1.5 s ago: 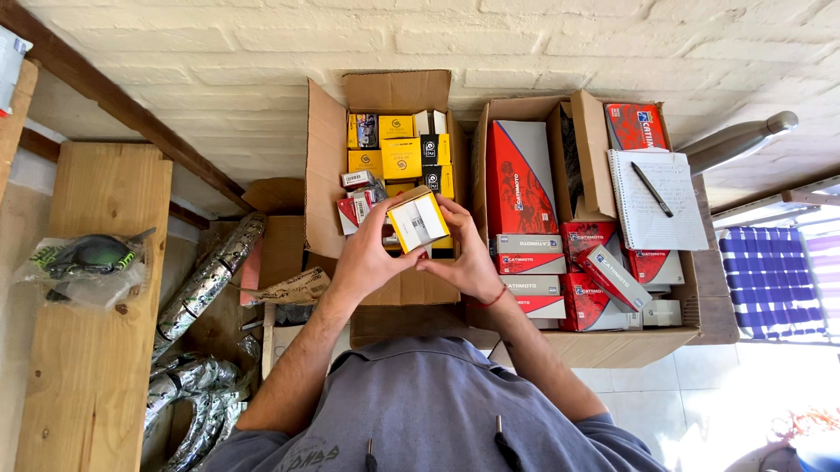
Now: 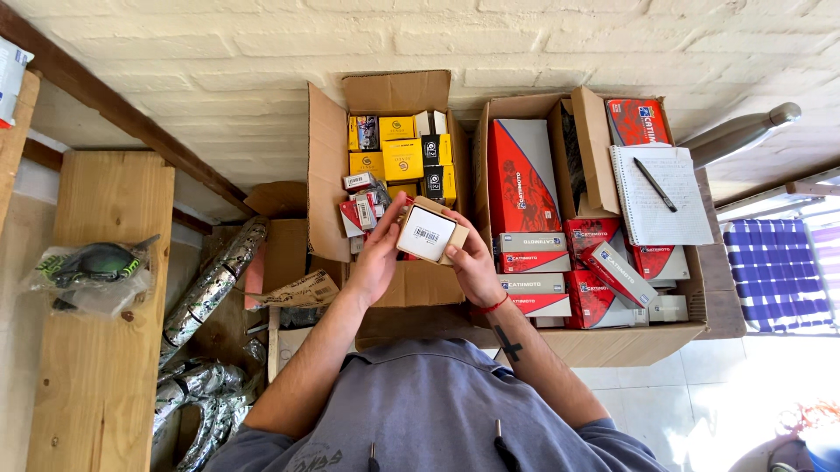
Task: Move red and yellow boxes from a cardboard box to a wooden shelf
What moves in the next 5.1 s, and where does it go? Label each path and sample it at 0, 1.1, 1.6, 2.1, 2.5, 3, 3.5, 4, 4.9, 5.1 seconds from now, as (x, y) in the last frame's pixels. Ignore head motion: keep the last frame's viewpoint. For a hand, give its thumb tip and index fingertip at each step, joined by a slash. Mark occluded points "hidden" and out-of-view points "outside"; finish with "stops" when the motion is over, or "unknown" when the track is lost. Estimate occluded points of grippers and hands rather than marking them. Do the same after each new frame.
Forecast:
small yellow and black box: (430, 231) (433, 226) (438, 213) (444, 228) (442, 230) (445, 233) (437, 232) (425, 235) (408, 249) (398, 246)
flat printed parts packet with white barcode back: (425, 235) (422, 236) (407, 227) (394, 194) (398, 204) (407, 223) (399, 209) (412, 245) (406, 254) (396, 252)
left hand: (397, 225)/(402, 194) (423, 246)/(427, 219) (415, 236)/(415, 222) (389, 213)/(382, 198) (383, 221)/(378, 202) (393, 229)/(400, 230) (382, 216)/(374, 203) (408, 232)/(412, 222) (391, 263)/(388, 237) (382, 262)/(372, 230)
right hand: (445, 247)/(449, 211) (435, 243)/(442, 204) (443, 235)/(466, 202) (445, 247)/(462, 214) (445, 249)/(462, 214) (446, 251)/(463, 216) (441, 250)/(458, 214) (431, 254)/(438, 213) (425, 262)/(422, 217) (447, 244)/(422, 211)

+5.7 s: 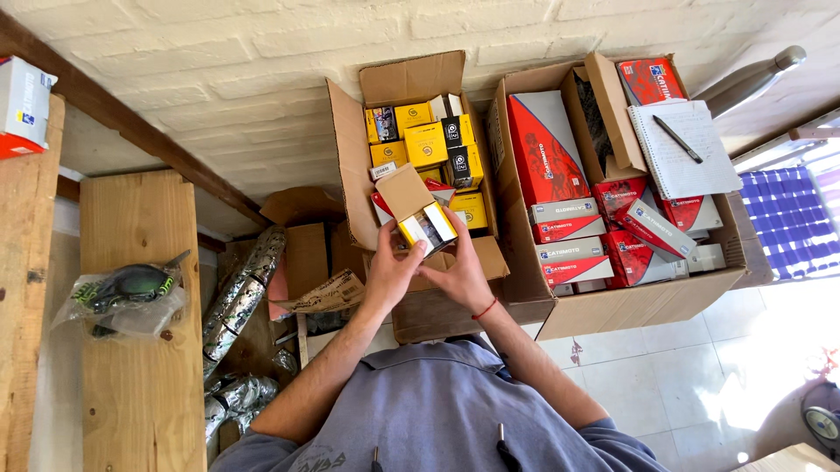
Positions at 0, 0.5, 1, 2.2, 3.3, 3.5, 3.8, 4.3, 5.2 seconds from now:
small yellow and black box: (424, 226) (428, 234) (435, 257) outside outside outside outside outside outside
left hand: (427, 244)/(398, 220) (411, 242)/(412, 214) (434, 281)/(441, 255) outside outside outside outside outside outside
right hand: (410, 273)/(445, 207) (419, 269)/(441, 208) (433, 294)/(435, 231) outside outside outside outside outside outside

